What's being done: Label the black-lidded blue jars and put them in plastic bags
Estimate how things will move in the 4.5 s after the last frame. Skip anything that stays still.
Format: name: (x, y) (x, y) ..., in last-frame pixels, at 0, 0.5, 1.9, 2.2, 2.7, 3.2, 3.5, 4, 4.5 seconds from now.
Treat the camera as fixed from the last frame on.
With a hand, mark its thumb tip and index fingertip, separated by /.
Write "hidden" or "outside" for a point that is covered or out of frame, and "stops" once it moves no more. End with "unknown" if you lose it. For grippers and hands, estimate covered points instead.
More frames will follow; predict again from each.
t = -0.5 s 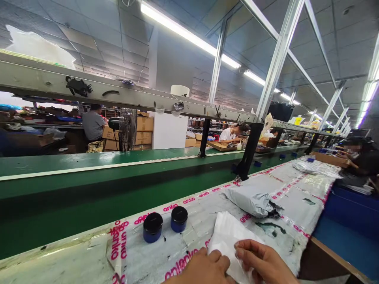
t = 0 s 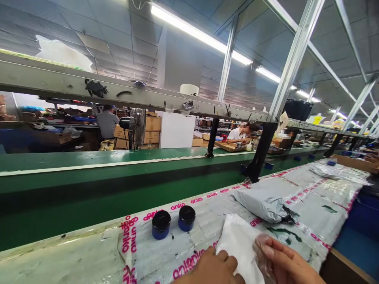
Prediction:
clear plastic bag: (237, 249) (221, 241) (166, 208) (166, 211) (168, 213) (172, 223) (168, 226) (163, 215) (164, 220)
left hand: outside (223, 251)/(212, 245) (148, 213)/(156, 208) (145, 220)/(151, 218) (145, 232)/(148, 234) (148, 232)/(149, 236) (145, 235)/(149, 239) (146, 239)/(149, 240) (146, 244)/(148, 242)

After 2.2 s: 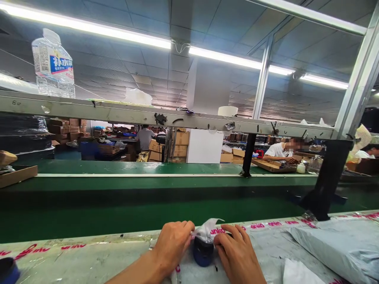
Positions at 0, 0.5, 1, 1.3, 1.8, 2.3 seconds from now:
clear plastic bag: (207, 230) (210, 233) (215, 245) (209, 248) (205, 233) (205, 240)
left hand: (185, 234)/(192, 234) (187, 248)/(190, 251) (189, 248)/(191, 253) (187, 252)/(190, 257) (188, 256)/(192, 258) (189, 261)/(192, 260)
right hand: (224, 241)/(215, 247) (227, 254)/(213, 258) (223, 258)/(208, 257) (223, 256)/(211, 251) (216, 251)/(213, 254) (214, 260)/(211, 262)

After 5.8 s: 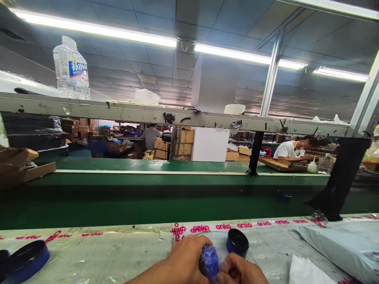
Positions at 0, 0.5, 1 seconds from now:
blue jar with black lid: (209, 262) (203, 261) (201, 266)
clear plastic bag: (211, 263) (204, 260) (205, 263)

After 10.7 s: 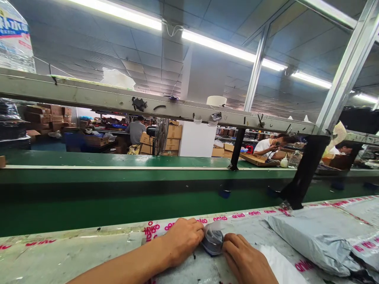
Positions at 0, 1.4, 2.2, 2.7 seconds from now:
blue jar with black lid: (213, 242) (211, 241) (216, 255) (219, 259)
clear plastic bag: (213, 237) (212, 238) (214, 251) (221, 262)
left hand: (199, 237)/(199, 243) (198, 221)/(203, 227) (212, 268)/(207, 220) (216, 245)/(215, 250)
right hand: (228, 249)/(222, 255) (232, 224)/(231, 224) (222, 237)/(219, 233) (222, 259)/(219, 232)

